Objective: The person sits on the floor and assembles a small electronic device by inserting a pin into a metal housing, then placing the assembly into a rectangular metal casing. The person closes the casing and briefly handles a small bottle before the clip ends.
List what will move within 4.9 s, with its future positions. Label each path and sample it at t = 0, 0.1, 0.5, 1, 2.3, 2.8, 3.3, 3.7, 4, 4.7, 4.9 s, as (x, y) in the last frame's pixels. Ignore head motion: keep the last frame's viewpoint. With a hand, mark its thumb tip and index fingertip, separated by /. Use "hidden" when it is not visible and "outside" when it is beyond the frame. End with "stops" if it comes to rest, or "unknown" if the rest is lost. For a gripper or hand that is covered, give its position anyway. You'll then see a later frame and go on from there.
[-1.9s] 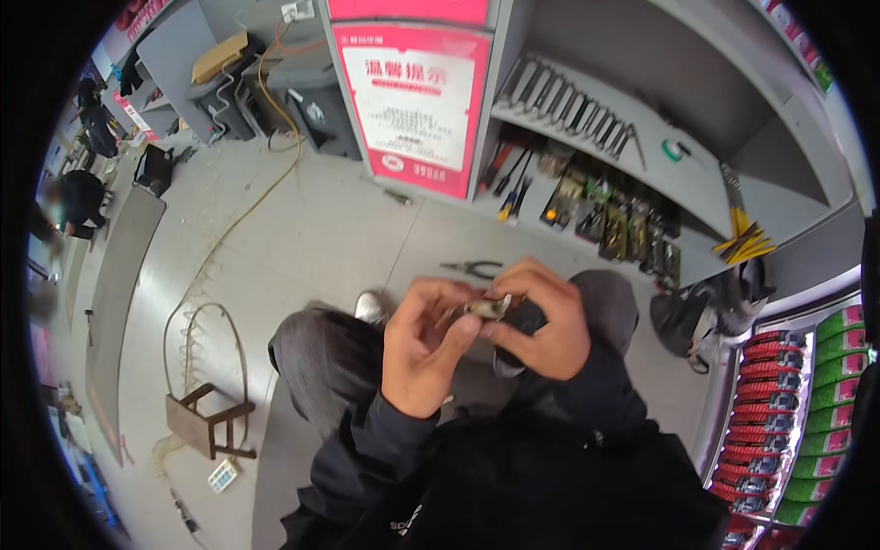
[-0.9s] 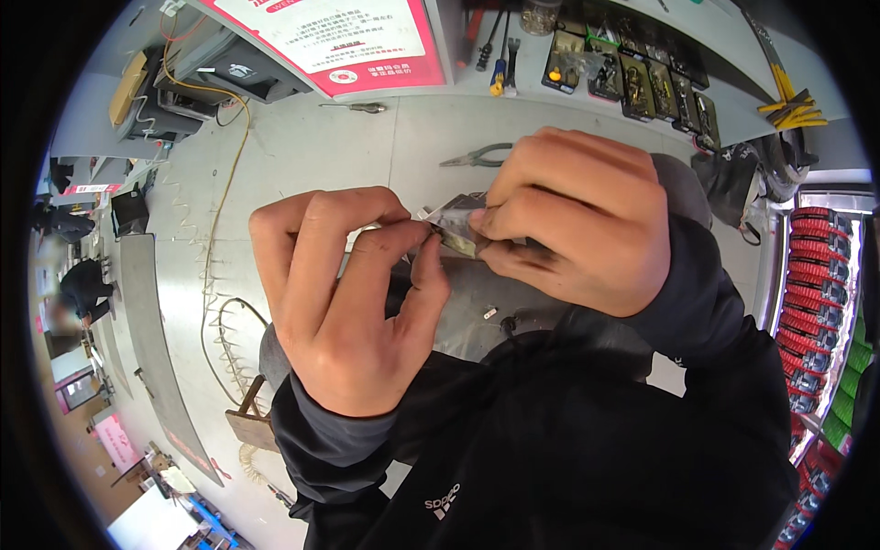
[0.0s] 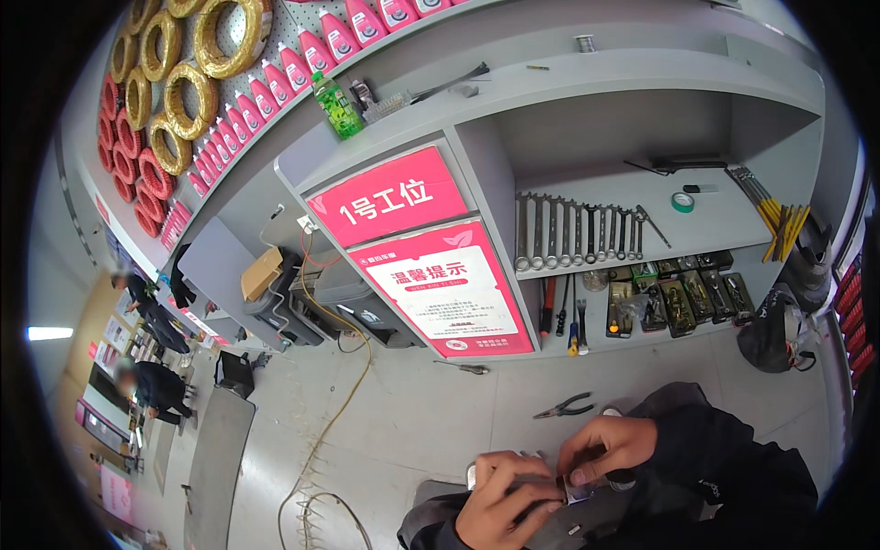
silver metal lighter insert: (576, 488) (572, 483) (569, 482) (564, 475) (564, 484) (542, 470) (560, 478) (570, 485) (560, 474) (561, 481) (563, 486)
left hand: (564, 504)/(561, 499) (558, 501)/(549, 493) (546, 494)/(545, 485) (543, 487)/(543, 480) (549, 488)/(539, 483) (532, 467)/(527, 466) (543, 466)/(537, 465) (544, 471)/(536, 471) (537, 469)/(530, 467) (532, 481)/(534, 471) (529, 488)/(533, 477)
right hand: (572, 482)/(559, 483) (569, 476)/(558, 476) (567, 473)/(555, 471) (561, 468)/(553, 467) (554, 476)/(549, 483) (549, 468)/(539, 474) (555, 449)/(562, 484) (553, 457)/(562, 493) (552, 453)/(559, 478) (551, 465)/(555, 475) (551, 467)/(559, 482)

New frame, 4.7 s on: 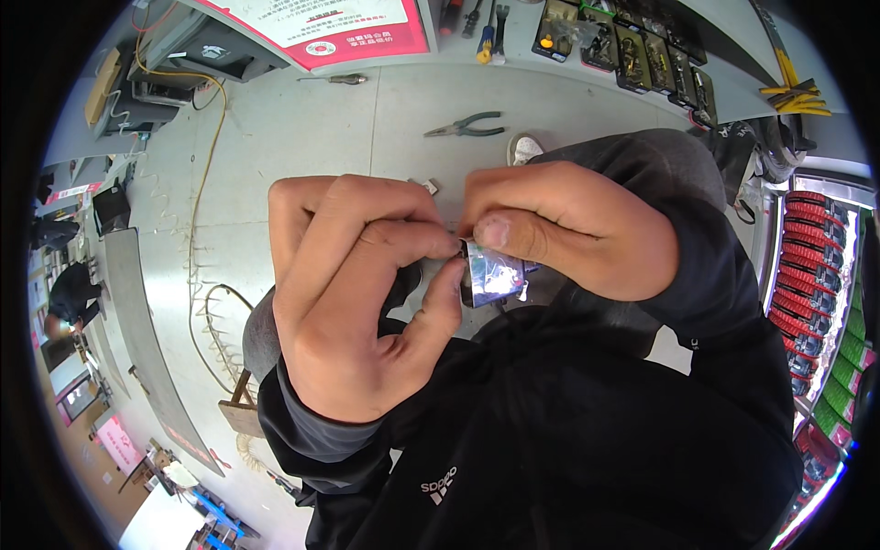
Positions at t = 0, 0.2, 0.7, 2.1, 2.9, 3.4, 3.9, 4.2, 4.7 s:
silver metal lighter insert: (494, 274) (497, 285) (503, 278) (499, 254) (512, 280) (501, 269) (517, 306) (519, 302) (498, 282)
left hand: (425, 267)/(428, 248) (422, 284)/(428, 260) (430, 288)/(432, 263) (437, 267)/(437, 251) (468, 295)/(410, 277) (487, 303)/(421, 265) (521, 335)/(517, 270) (514, 351)/(477, 267) (500, 332)/(440, 278)
right hand: (473, 236)/(476, 250) (473, 243)/(484, 267) (474, 233)/(471, 265) (506, 311)/(463, 234) (533, 331)/(469, 270) (493, 272)/(467, 278) (486, 310)/(449, 263) (571, 349)/(463, 274) (493, 282)/(441, 263)

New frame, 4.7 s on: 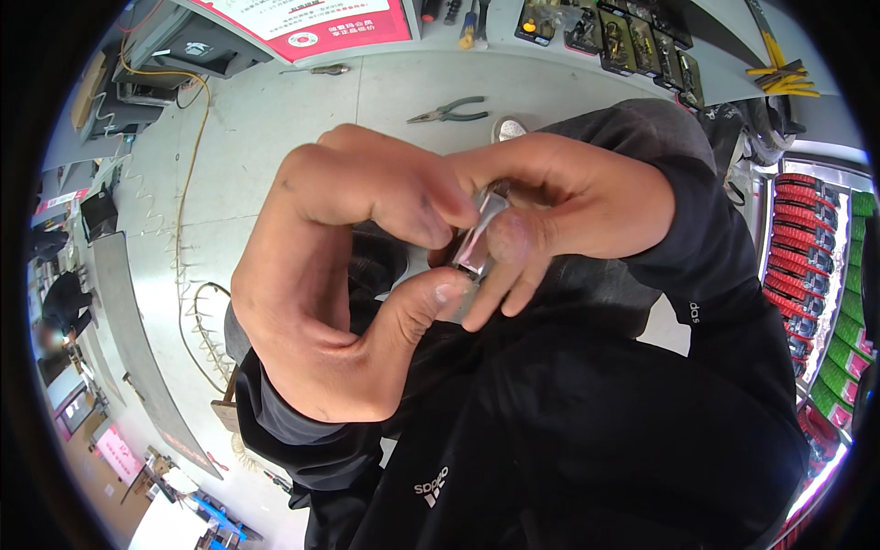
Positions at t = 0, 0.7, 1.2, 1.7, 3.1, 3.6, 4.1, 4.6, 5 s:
silver metal lighter insert: (477, 236) (501, 233) (480, 181) (486, 195) (534, 303) (513, 182) (511, 187) (512, 190) (494, 171)
left hand: (482, 291)/(412, 225) (469, 273)/(371, 205) (452, 244)/(391, 170) (462, 253)/(387, 188) (507, 306)/(494, 274) (441, 202)/(433, 205) (496, 247)/(432, 221) (512, 234)/(475, 169) (485, 206)/(434, 202)
right hand: (470, 232)/(420, 229) (484, 189)/(482, 249) (488, 249)/(444, 172) (478, 274)/(448, 196) (550, 330)/(486, 236) (549, 233)/(484, 144) (528, 248)/(492, 158) (497, 201)/(464, 162) (522, 180)/(449, 171)

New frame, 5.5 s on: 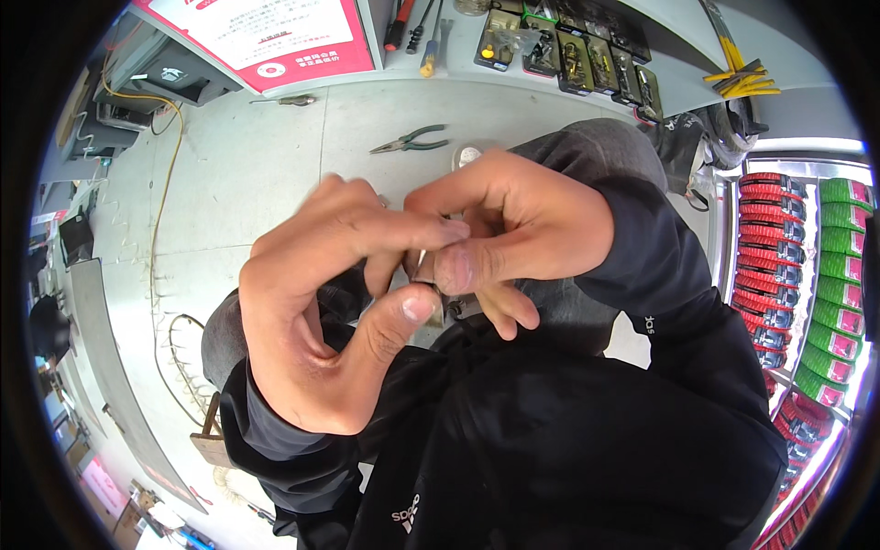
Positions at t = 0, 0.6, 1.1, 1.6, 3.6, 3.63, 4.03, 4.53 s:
silver metal lighter insert: (433, 275) (436, 231) (437, 202) (411, 253) (327, 321) (329, 323) (335, 326) (333, 330)
left hand: (430, 305)/(429, 231) (445, 268)/(454, 241) (386, 192)/(398, 186) (377, 286)/(371, 250) (328, 357)/(301, 358) (327, 357)/(304, 358) (339, 369)/(314, 357) (336, 388)/(301, 368)
right hand: (426, 274)/(406, 285) (478, 231)/(454, 207) (449, 177)/(430, 96) (447, 211)/(428, 153) (289, 299)/(325, 321) (290, 299)/(325, 321) (304, 301)/(315, 328) (311, 305)/(333, 328)

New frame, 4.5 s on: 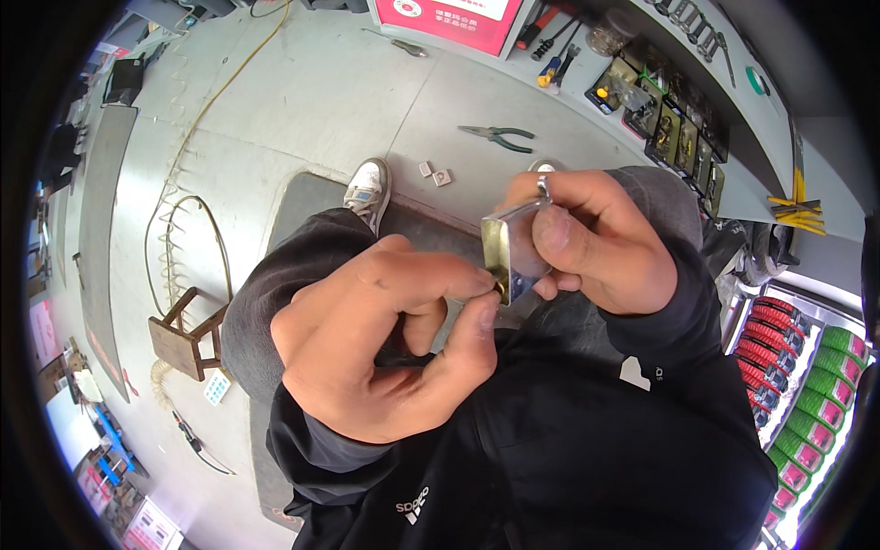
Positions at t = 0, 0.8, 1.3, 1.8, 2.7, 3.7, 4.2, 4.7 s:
silver metal lighter insert: (516, 250) (499, 345) (486, 355) (428, 277) (431, 290) (436, 276) (427, 296) (448, 320)
left hand: (477, 315)/(450, 276) (516, 479)/(507, 288) (504, 424)/(514, 312) (507, 350)/(428, 224) (416, 265)/(413, 265) (474, 342)/(424, 252) (478, 346)/(425, 263) (468, 298)/(439, 290)
right hand: (525, 212)/(486, 252) (516, 390)/(517, 346) (497, 371)/(512, 386) (490, 308)/(486, 299) (470, 280)/(450, 250) (528, 306)/(517, 286) (511, 317)/(508, 301) (528, 308)/(520, 288)

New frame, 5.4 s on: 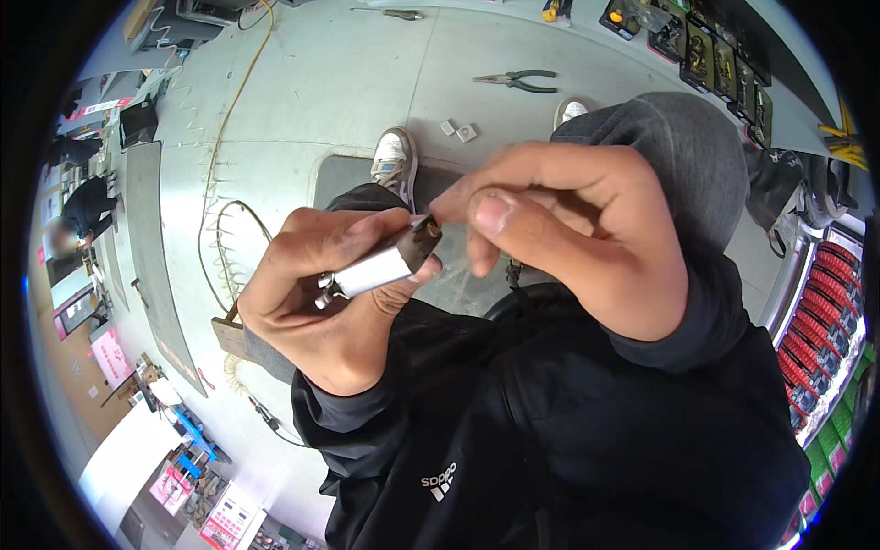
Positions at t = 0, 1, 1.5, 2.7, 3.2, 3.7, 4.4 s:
silver metal lighter insert: (385, 263) (340, 44) hidden (162, 89) (203, 132) (213, 109) (319, 327)
black lighter fluid can with red spout: hidden hidden hidden hidden outside (319, 14) (374, 353)
left hand: (430, 263)/(370, 238) (345, 27)/(336, 38) outside (147, 96)/(171, 77) (190, 128)/(214, 110) (273, 100)/(257, 48) (453, 387)/(359, 283)

